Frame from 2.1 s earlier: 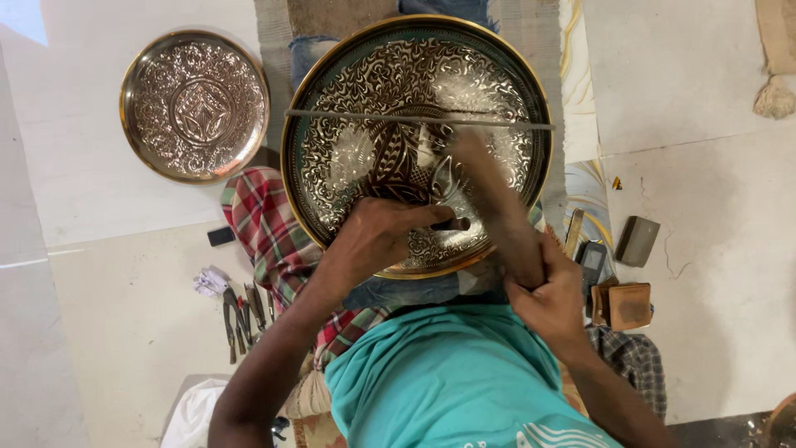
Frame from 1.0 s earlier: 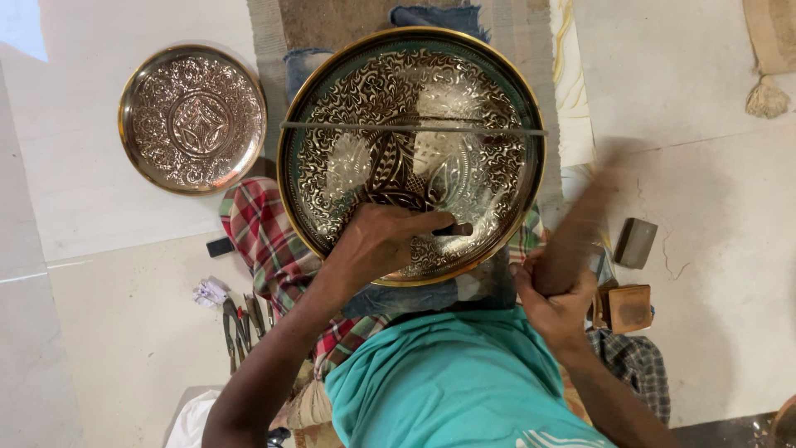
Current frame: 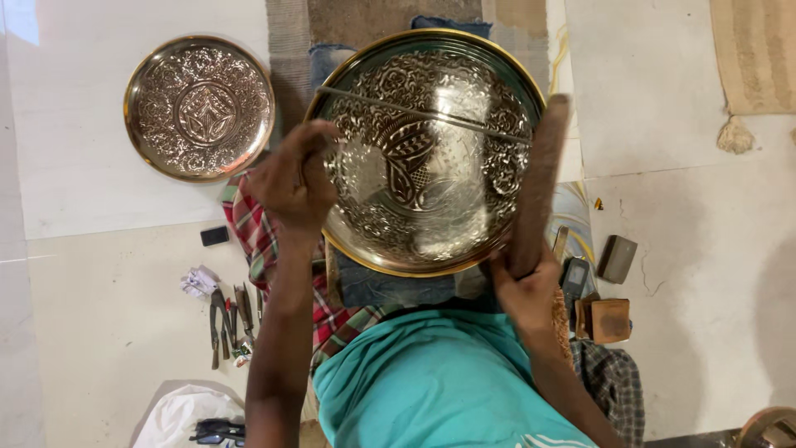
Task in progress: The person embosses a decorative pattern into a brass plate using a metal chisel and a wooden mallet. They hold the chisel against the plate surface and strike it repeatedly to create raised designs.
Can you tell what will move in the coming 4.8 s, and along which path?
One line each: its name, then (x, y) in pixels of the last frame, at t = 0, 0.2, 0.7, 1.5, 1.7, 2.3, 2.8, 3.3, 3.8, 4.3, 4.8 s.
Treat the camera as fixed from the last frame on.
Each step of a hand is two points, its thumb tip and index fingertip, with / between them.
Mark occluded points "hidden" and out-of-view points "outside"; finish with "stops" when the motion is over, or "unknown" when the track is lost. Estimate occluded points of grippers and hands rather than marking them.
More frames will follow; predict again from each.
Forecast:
wooden mallet: (537, 193) (499, 192) (475, 202) (451, 155) (456, 170) (502, 178) (473, 182) (493, 201) (479, 202) (496, 168) (518, 210)
metal chisel: (326, 139) (296, 150) (396, 210) (406, 207) (407, 211) (405, 219) (406, 223) (410, 225) (415, 227) (412, 228) (408, 233)
left hand: (312, 140)/(318, 125) (315, 147)/(302, 140) (383, 217)/(390, 199) (393, 215)/(402, 197) (398, 215)/(405, 201) (395, 229)/(403, 213) (394, 238)/(403, 213) (395, 239)/(398, 215) (397, 249)/(403, 218) (394, 253)/(404, 215) (393, 246)/(402, 219)
right hand: (496, 251)/(508, 238) (480, 251)/(489, 236) (479, 263)/(492, 242) (538, 212)/(522, 173) (543, 214)/(536, 175) (562, 208)/(553, 188) (549, 214)/(542, 193) (550, 219)/(542, 192) (552, 235)/(539, 206) (542, 217)/(552, 200) (561, 234)/(570, 218)

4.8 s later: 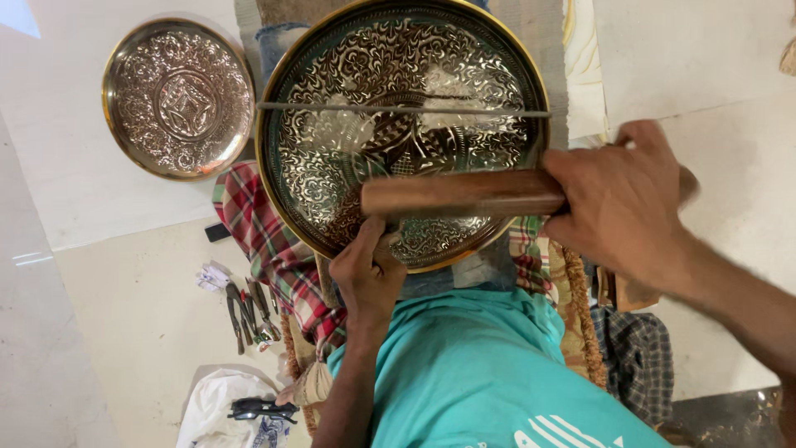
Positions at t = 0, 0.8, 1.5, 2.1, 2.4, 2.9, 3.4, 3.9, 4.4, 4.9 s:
wooden mallet: (510, 192) (528, 141) (494, 210) (500, 192) (496, 199) (510, 212) (582, 160) (562, 175) (526, 205) (584, 180)
metal chisel: (389, 228) (405, 220) (405, 218) (404, 215) (407, 215) (408, 215) (412, 209) (408, 206) (427, 200) (433, 209)
left hand: (376, 242)/(380, 214) (380, 232)/(403, 207) (381, 238)/(398, 211) (378, 241)/(397, 203) (377, 235)/(400, 208) (379, 240)/(396, 206) (380, 225)/(407, 199) (380, 227)/(398, 195) (390, 223)/(419, 185) (394, 220)/(430, 194)
right hand: (559, 215)/(569, 197) (520, 221)/(530, 205) (571, 242)/(567, 216) (544, 237)/(547, 206) (562, 236)/(561, 213) (555, 249)/(555, 222) (536, 230)/(547, 228) (554, 227)/(566, 219) (487, 273)/(501, 253) (512, 254)/(529, 242)

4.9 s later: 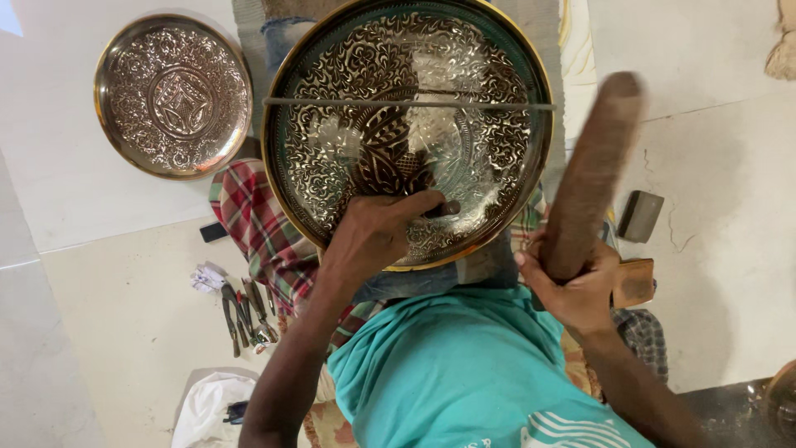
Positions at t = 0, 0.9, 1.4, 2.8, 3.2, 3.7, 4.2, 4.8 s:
wooden mallet: (590, 180) (528, 175) (475, 186) (493, 205) (533, 219) (551, 269) (603, 147) (546, 162)
metal chisel: (442, 209) (445, 211) (445, 212) (444, 211) (421, 194) (496, 229) (326, 222) (309, 138)
left hand: (402, 220)/(439, 194) (402, 226)/(442, 199) (402, 228)/(441, 197) (405, 225)/(444, 199) (421, 209)/(434, 180) (454, 230)/(506, 223) (350, 215)/(345, 210) (321, 134)/(314, 112)
right hand: (519, 254)/(536, 242) (509, 247)/(523, 228) (505, 251)/(513, 224) (512, 257)/(523, 226) (514, 267)/(529, 241) (531, 294)/(543, 272) (534, 200)/(550, 178) (500, 218)/(507, 216)

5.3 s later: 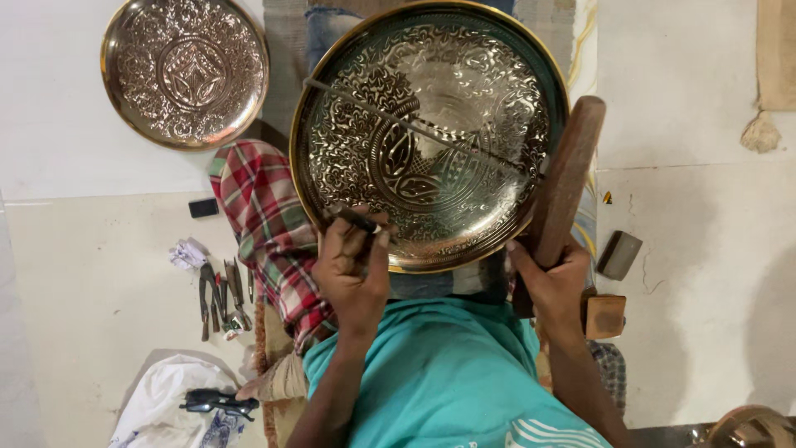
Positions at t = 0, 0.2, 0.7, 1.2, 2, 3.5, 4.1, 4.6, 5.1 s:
wooden mallet: (560, 199) (561, 181) (472, 216) (471, 209) (527, 236) (527, 230) (515, 227) (492, 199) (514, 206)
metal chisel: (359, 221) (383, 229) (396, 236) (396, 236) hidden hidden (406, 224) (399, 227) (395, 228)
left hand: (381, 233)/(364, 207) (388, 233)/(383, 210) (379, 250)/(394, 223) (378, 252)/(390, 223) (384, 249)/(389, 229) (386, 257)/(390, 219) (391, 251)/(399, 211) (380, 252)/(393, 222) (383, 244)/(388, 217)
right hand: (510, 244)/(516, 237) (530, 236)/(547, 227) (519, 272)/(513, 206) (548, 269)/(512, 202) (555, 267)/(486, 213) (556, 261)/(506, 218) (549, 272)/(525, 209) (538, 257)/(533, 193) (544, 234)/(501, 190)

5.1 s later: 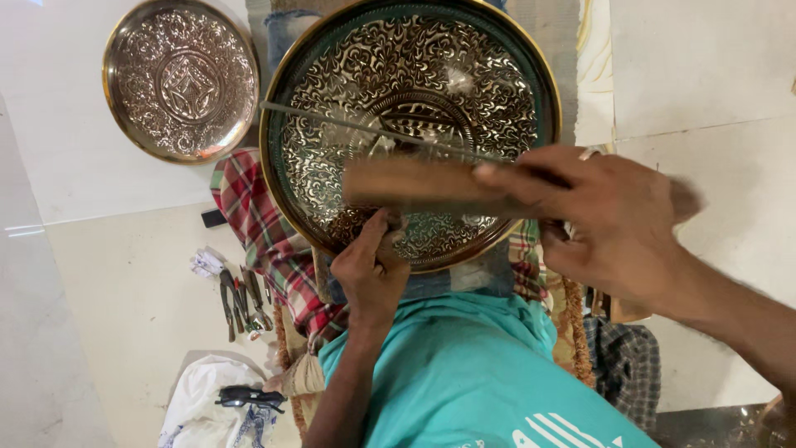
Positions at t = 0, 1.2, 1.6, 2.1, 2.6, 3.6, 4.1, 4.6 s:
wooden mallet: (510, 190) (679, 253) (478, 171) (444, 204) (436, 200) (447, 206) (477, 198) (520, 144)
metal chisel: (392, 220) (415, 215) (423, 215) hidden hidden hidden (435, 216) (435, 211)
left hand: (382, 238)/(383, 210) (388, 227)/(415, 201) (393, 224)/(413, 205) (398, 225)/(417, 206) (400, 225)/(418, 206) (397, 232)/(418, 203) stops
right hand: (545, 216)/(493, 174) (520, 294)/(536, 270) (530, 265)/(543, 220) (535, 257)/(534, 207) (522, 264)/(527, 217) (522, 264)/(533, 214) (528, 272)/(539, 232) (540, 247)/(549, 213)

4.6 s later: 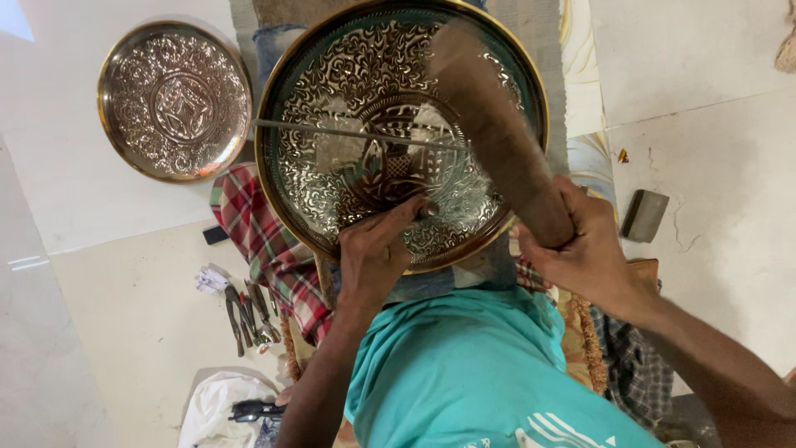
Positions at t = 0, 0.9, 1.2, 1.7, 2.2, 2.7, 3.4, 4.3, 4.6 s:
wooden mallet: (504, 137) (523, 188) (508, 213) (469, 191) (465, 197) (504, 185) (474, 211) (532, 210) (501, 206)
metal chisel: (425, 210) (428, 198) (443, 215) (435, 216) (434, 220) (450, 219) (435, 223) (456, 224) (449, 221)
left hand: (389, 231)/(413, 201) (399, 213)/(425, 187) (403, 232)/(439, 198) (405, 227)/(437, 201) (406, 232)/(443, 201) (405, 235)/(447, 202) (403, 243)/(444, 206) (403, 234)/(453, 209) (402, 234)/(450, 210)
right hand: (532, 238)/(539, 203) (483, 280)/(498, 256) (506, 282)/(522, 257) (530, 262)/(541, 225) (520, 264)/(531, 230) (517, 256)/(528, 218) (512, 267)/(522, 234) (510, 270)/(521, 249) (521, 266)/(531, 237)

